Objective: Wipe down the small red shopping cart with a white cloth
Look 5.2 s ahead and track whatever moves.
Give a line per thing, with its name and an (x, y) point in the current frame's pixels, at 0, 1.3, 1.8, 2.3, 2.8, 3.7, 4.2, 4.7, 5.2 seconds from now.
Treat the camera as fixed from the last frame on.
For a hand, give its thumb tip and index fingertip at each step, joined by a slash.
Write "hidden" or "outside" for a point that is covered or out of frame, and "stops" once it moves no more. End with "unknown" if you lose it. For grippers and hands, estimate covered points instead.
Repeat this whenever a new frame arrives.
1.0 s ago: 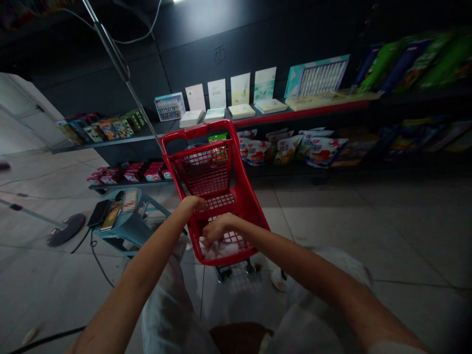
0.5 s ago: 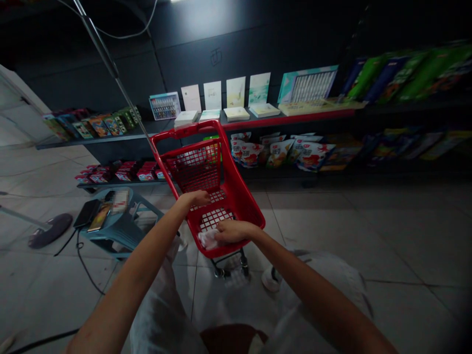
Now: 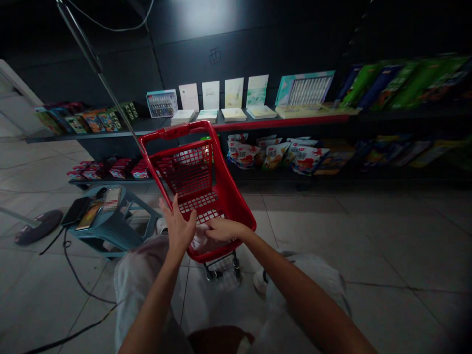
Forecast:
small red shopping cart: (199, 192) (205, 187) (218, 187) (226, 186) (225, 182) (222, 180) (228, 180) (231, 185) (228, 186)
white cloth: (201, 236) (204, 229) (218, 227) (235, 221) (219, 224) (203, 220) (198, 221) (195, 222) (246, 183)
left hand: (193, 211)/(178, 193) (190, 205)/(193, 196) (189, 201)/(198, 194) (194, 196)/(203, 192) (188, 186)/(194, 184) (193, 213)/(194, 219) (189, 211)/(194, 212) (180, 208)/(185, 210) (171, 204)/(178, 202)
right hand: (208, 234)/(209, 238) (222, 231)/(210, 235) (236, 227)/(223, 230) (242, 218)/(236, 219) (222, 226)/(222, 225) (205, 224)/(209, 222) (190, 233)/(203, 225) (196, 223)/(203, 222) (247, 177)/(251, 179)

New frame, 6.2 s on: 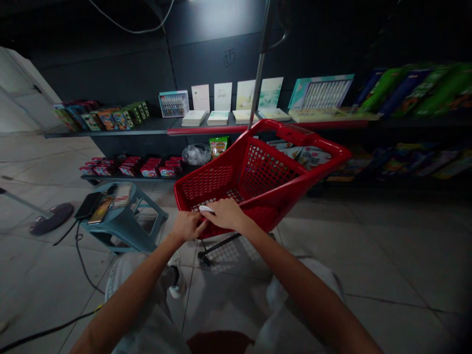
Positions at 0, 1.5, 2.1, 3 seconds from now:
small red shopping cart: (243, 185) (235, 179) (231, 178) (232, 176)
white cloth: (207, 209) (297, 167) (319, 176) (262, 182)
left hand: (207, 220)/(200, 225) (206, 203)/(205, 201) (203, 201)/(200, 206) (205, 201)/(202, 206)
right hand: (203, 211)/(211, 210) (312, 175)/(298, 176) (333, 179)/(332, 171) (248, 190)/(255, 178)

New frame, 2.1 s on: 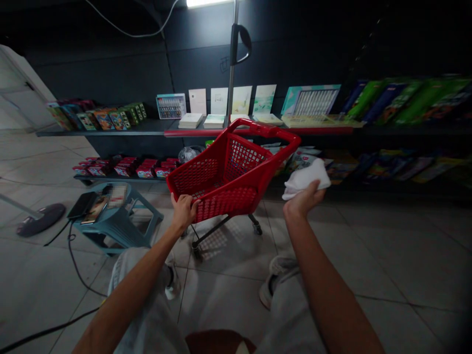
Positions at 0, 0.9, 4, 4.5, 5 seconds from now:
white cloth: (306, 178) (254, 183) (276, 195) (269, 199) (224, 215)
left hand: (198, 201)/(195, 206) (200, 201)/(197, 206) (205, 199)/(203, 205) stops
right hand: (318, 180)/(318, 173) (241, 190)/(248, 179) (276, 196)/(279, 191) (264, 193)/(264, 192) (215, 215)/(215, 215)

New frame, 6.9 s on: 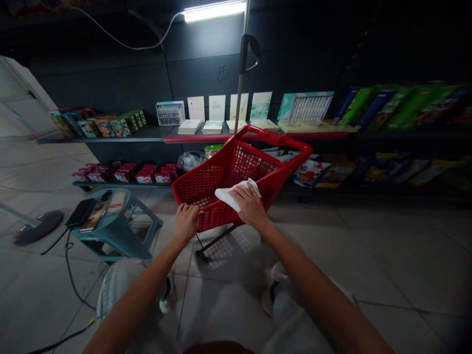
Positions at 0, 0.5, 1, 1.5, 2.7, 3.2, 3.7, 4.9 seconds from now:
small red shopping cart: (232, 183) (222, 185) (214, 185) (208, 189) (204, 191) (205, 189) (202, 188) (195, 184)
white cloth: (236, 194) (255, 177) (253, 176) (235, 189) (258, 186) (251, 189) (224, 197) (214, 221)
left hand: (201, 212)/(199, 215) (180, 206)/(180, 208) (187, 208)/(186, 196) (212, 210)/(211, 193) (202, 203)/(202, 201) (221, 212)/(219, 193) (223, 212)/(223, 199) (206, 202)/(206, 183)
right hand: (237, 205)/(228, 194) (261, 193)/(250, 179) (251, 191)/(243, 179) (232, 204)/(225, 189) (265, 196)/(255, 186) (258, 198)/(249, 189) (223, 219)/(215, 197) (231, 238)/(216, 221)

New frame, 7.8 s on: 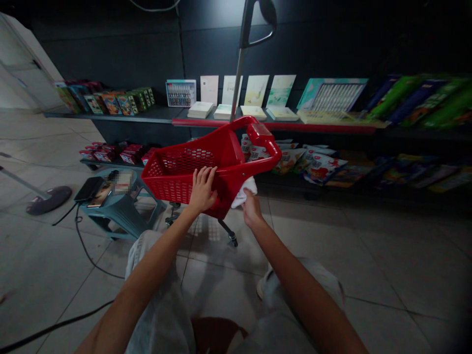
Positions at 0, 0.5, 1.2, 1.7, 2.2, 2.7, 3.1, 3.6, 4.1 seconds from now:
small red shopping cart: (206, 169) (207, 169) (207, 169) (205, 172) (210, 172) (218, 172) (222, 170) (224, 165) (219, 164)
white cloth: (245, 191) (246, 190) (254, 183) (301, 154) (267, 163) (265, 172) (264, 179) (242, 181) (255, 149)
left hand: (215, 191)/(217, 168) (215, 191)/(217, 168) (217, 189)/(218, 167) (216, 190)/(216, 169) (205, 185)/(211, 171) (198, 179)/(207, 173) (224, 199)/(214, 173) (213, 195)/(200, 170) (207, 187)/(191, 160)
right hand: (242, 189)/(241, 186) (243, 187)/(239, 187) (254, 183)/(247, 182) (283, 178)/(297, 159) (270, 181)/(265, 166) (275, 188)/(265, 176) (270, 199)/(264, 182) (249, 199)/(236, 183) (260, 162)/(255, 149)

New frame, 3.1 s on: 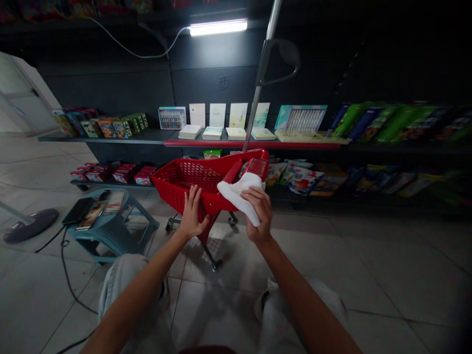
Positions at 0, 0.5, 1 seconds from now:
white cloth: (241, 194) (223, 196) (234, 168)
left hand: (211, 214)/(201, 189) (202, 210)/(189, 188) (196, 202)/(181, 179)
right hand: (247, 211)/(241, 196) (229, 211)/(217, 198) (239, 179)/(234, 168)

